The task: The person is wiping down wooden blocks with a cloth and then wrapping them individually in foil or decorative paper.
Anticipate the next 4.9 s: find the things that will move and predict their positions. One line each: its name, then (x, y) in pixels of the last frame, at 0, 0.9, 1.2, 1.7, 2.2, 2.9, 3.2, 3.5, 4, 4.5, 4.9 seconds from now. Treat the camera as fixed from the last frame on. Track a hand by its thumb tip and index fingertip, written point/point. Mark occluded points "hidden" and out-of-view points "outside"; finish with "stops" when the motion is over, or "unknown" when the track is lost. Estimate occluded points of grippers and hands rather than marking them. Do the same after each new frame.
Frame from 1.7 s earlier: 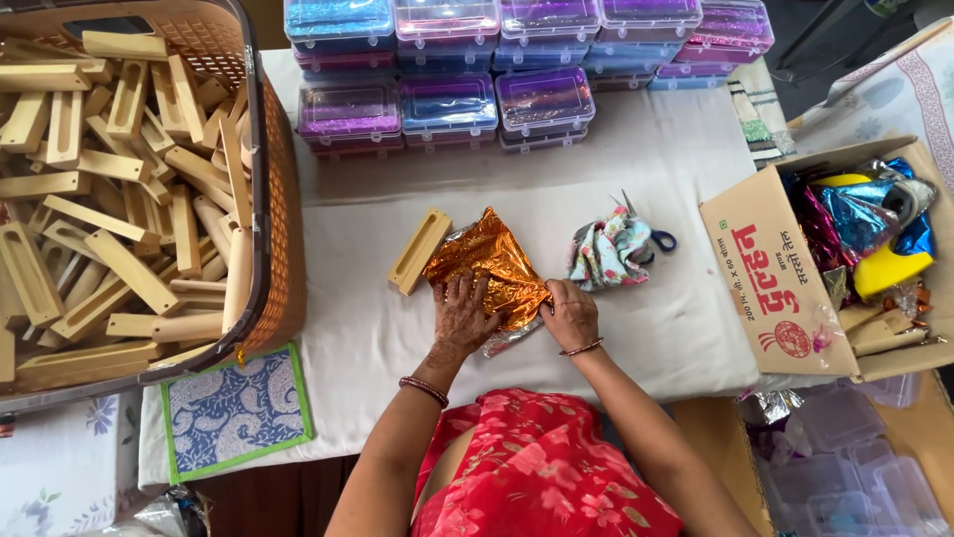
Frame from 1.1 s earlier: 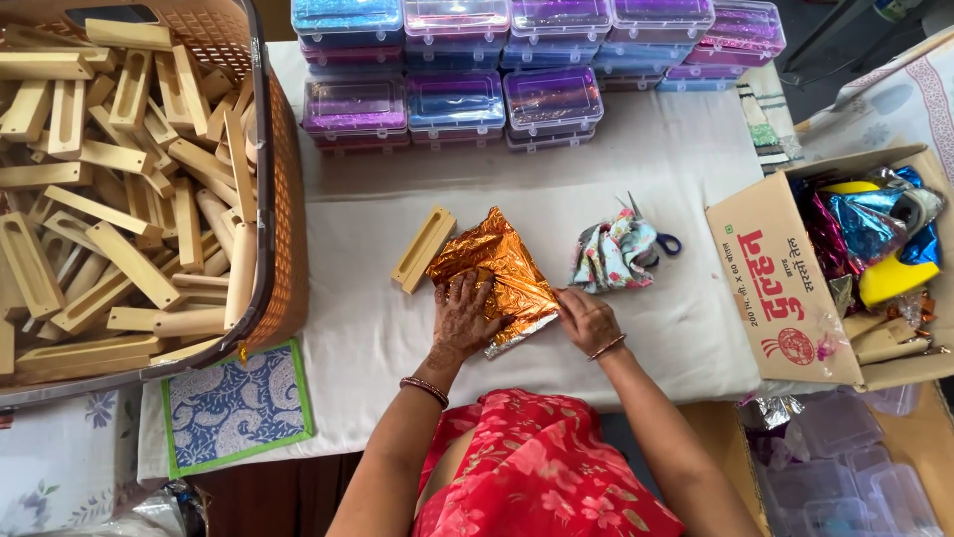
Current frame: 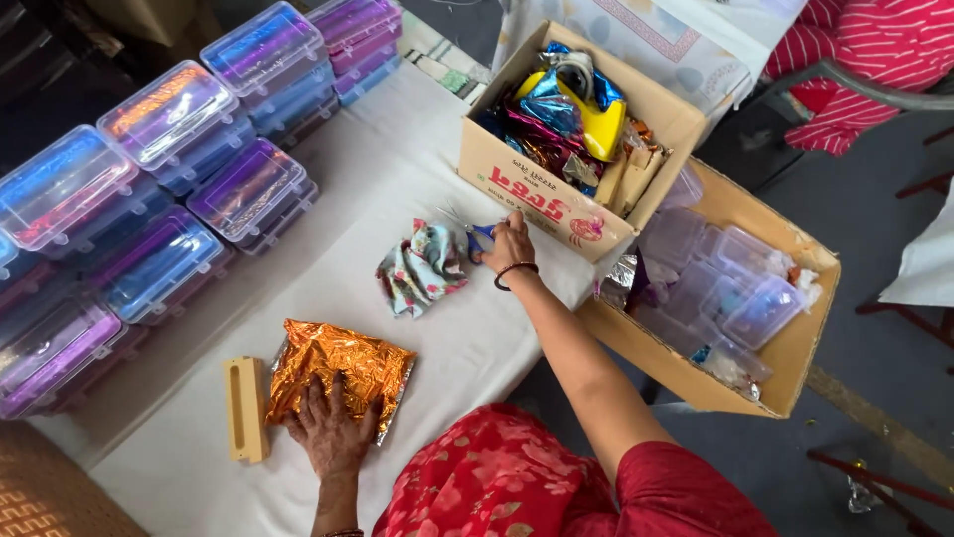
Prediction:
orange and silver foil sheet: (341, 374) (342, 377) (312, 353) (300, 356) (313, 360) (320, 373) stops
blue-handled scissors: (471, 233) (468, 190) (414, 268) (434, 311) (425, 322) (425, 337) (426, 336) (417, 338) (413, 331) (399, 332) (382, 334)
left hand: (377, 403)/(336, 373) (402, 435)/(374, 403) (340, 410)/(341, 394) (365, 412)/(337, 390) (354, 408)/(347, 393) (364, 398)/(326, 381) (371, 397)/(304, 374) (379, 403)/(297, 377) stops
right hand: (478, 258)/(495, 236) (457, 208)/(481, 212) (406, 266)/(410, 268) (446, 329)/(456, 295) (446, 339)/(452, 297) (446, 353)/(452, 316) (448, 349)/(454, 325) (437, 349)/(442, 321) (431, 342)/(439, 318) (415, 343)/(422, 317) (405, 346)/(409, 313)

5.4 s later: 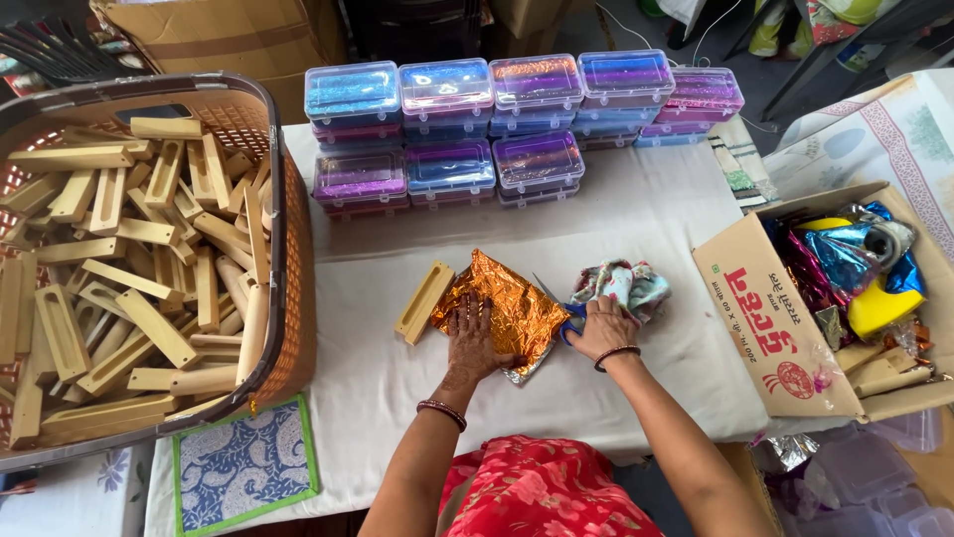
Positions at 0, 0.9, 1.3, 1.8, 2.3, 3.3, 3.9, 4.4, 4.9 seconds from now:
orange foil piece: hidden hidden hidden hidden hidden hidden (512, 290) (651, 277) (650, 283)
blue-handled scissors: (562, 307) (549, 292) (541, 289) (533, 280) (518, 272) (514, 307) (543, 304) (661, 295) (659, 297)
floral cloth: (623, 291) (623, 291) (623, 291) (623, 291) (623, 291) (623, 291) (623, 291) (706, 286) (706, 287)
left hand: (528, 363)/(488, 297) (529, 363)/(487, 296) (529, 363)/(487, 298) (530, 362)/(488, 298) (528, 362)/(487, 299) (484, 331)/(461, 323) (506, 329)/(488, 335) (483, 330)/(473, 325) (472, 323)/(469, 308)
right hand: (567, 334)/(592, 306) (563, 325)/(577, 292) (570, 317)/(571, 293) (570, 306)/(563, 283) (529, 296)/(546, 272) (527, 326)/(546, 298) (551, 324)/(566, 293) (650, 316)/(683, 293) (529, 327)/(515, 313)

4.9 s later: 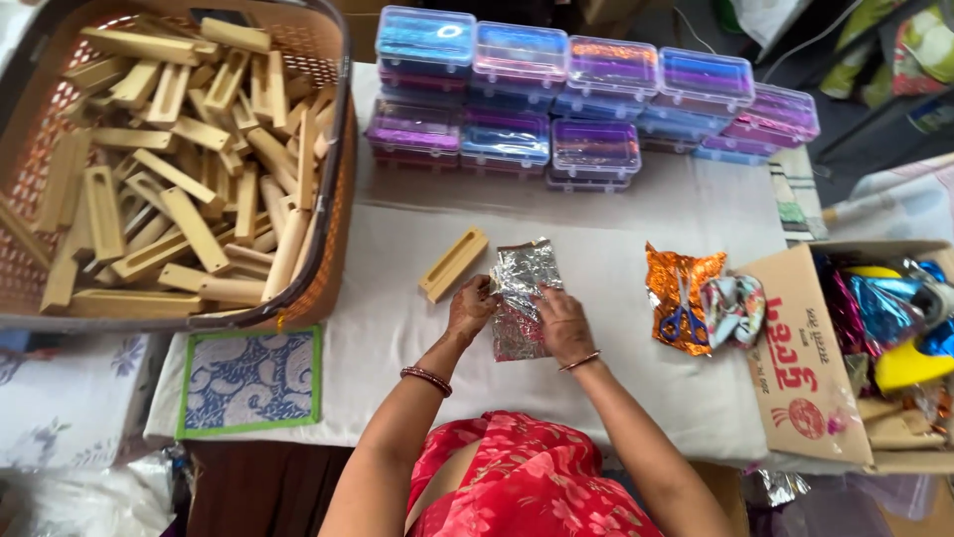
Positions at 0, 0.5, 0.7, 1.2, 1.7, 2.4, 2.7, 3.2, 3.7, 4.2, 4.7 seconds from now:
slotted wooden block: (453, 264) (453, 264) (453, 264) (453, 264) (453, 264) (453, 271) (470, 257) (474, 254) (477, 257) (467, 255) (466, 255)
small foil scrap: (487, 291) (483, 280) (483, 286) (411, 289) hidden hidden hidden hidden hidden hidden hidden
left hand: (494, 297)/(494, 282) (487, 291)/(486, 280) (482, 289)/(483, 279) (400, 271)/(407, 271) (276, 476)/(280, 478) (448, 336)/(439, 308) (457, 280)/(452, 257) (474, 270)/(469, 266) (482, 292)/(465, 278) (464, 292)/(448, 271) (461, 292)/(450, 272)
right hand: (548, 313)/(537, 297) (512, 336)/(526, 293) (511, 337)/(526, 294) (511, 339)/(527, 297) (516, 334)/(527, 293) (506, 336)/(528, 290) stops

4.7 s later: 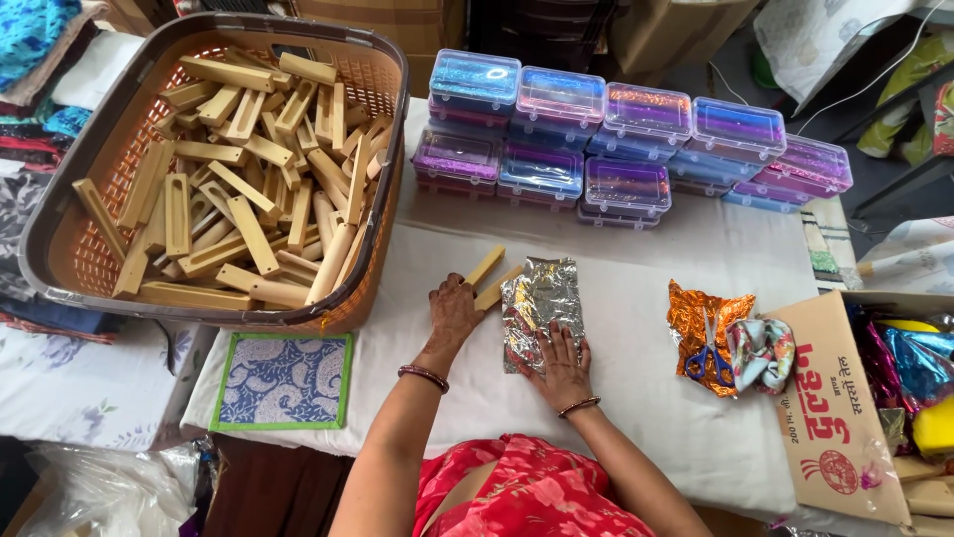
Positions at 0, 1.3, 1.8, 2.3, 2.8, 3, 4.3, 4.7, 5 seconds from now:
slotted wooden block: (489, 280) (550, 317) (536, 326) (541, 331) (536, 333) (538, 335) (544, 335) stops
left hand: (481, 316)/(471, 295) (526, 343)/(530, 309) (522, 342)/(514, 312) (518, 351)/(516, 332) (521, 356)/(512, 296) (515, 348)/(519, 317) (503, 303)/(494, 303) (533, 353)/(536, 317) (533, 357)/(531, 327)
right hand: (522, 368)/(541, 328) (533, 364)/(543, 341) (554, 324)/(552, 315) (564, 319)/(561, 317) (559, 352)/(555, 322) (544, 371)/(557, 318) (516, 374)/(515, 371) (574, 375)/(572, 356) (574, 355)/(579, 349)

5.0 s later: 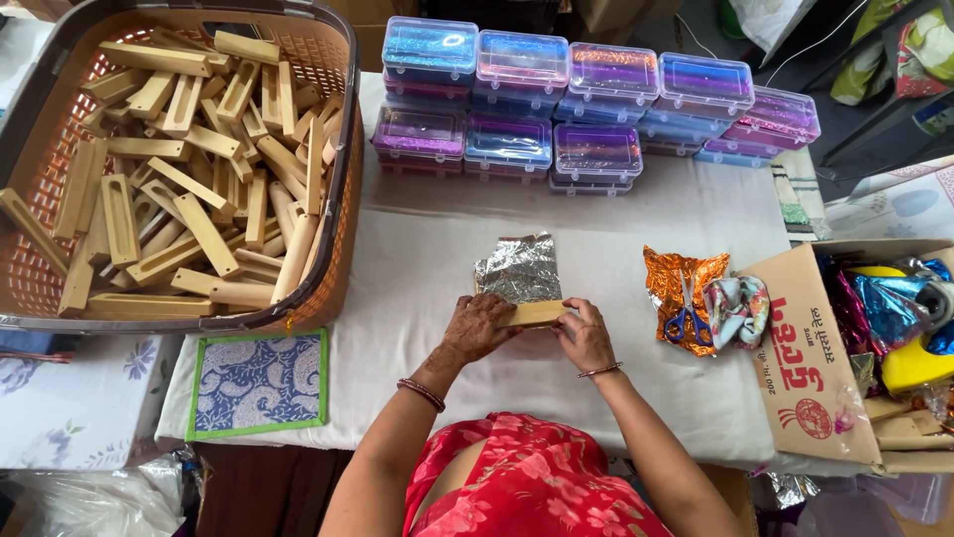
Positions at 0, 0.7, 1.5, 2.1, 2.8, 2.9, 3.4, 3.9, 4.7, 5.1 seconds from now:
orange and silver foil sheet: (519, 283) (517, 284) (466, 291) (498, 292) (498, 288) (498, 288) (501, 280) stops
slotted wooden block: (531, 313) (522, 312) (525, 308) (518, 296) (502, 309) (503, 309) (498, 312) (500, 309) (493, 307) hidden
left hand: (515, 335)/(510, 304) (517, 344)/(524, 317) (492, 289)/(462, 260) (507, 338)/(465, 276) (477, 329)/(480, 304) (477, 327)/(481, 305) (491, 337)/(480, 309) (478, 309)/(476, 302) (478, 292)/(468, 287) (493, 316)/(491, 294)
right hand: (556, 329)/(560, 322) (540, 331)/(534, 298) (544, 327)/(547, 305) (533, 314)/(540, 290) (513, 359)/(527, 321) (512, 368)/(520, 328) (521, 322)/(527, 311) (526, 301)/(535, 302) (511, 319)/(509, 293) (526, 305)/(510, 287)

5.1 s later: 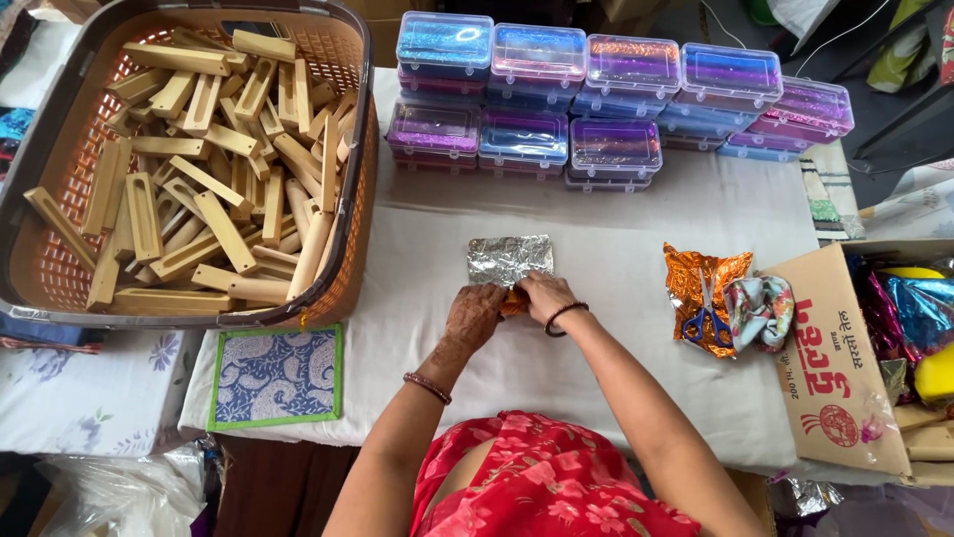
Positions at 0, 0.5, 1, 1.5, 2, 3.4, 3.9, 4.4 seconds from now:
orange and silver foil sheet: (510, 273) (510, 272) (512, 280) (515, 282) (524, 284) (514, 300) (513, 298) (520, 318)
left hand: (503, 315)/(502, 294) (499, 311)/(498, 289) (508, 296)/(499, 286) (504, 285)/(497, 280) (503, 283)/(501, 275) (487, 299)/(492, 294) (493, 297)/(492, 291) (497, 310)/(495, 309)
right hand: (537, 305)/(521, 286) (510, 308)/(509, 282) (517, 301)/(510, 282) (530, 272)/(548, 252) (542, 266)/(542, 266) (533, 301)/(533, 291) (540, 315)/(533, 295) (547, 314)/(539, 309)

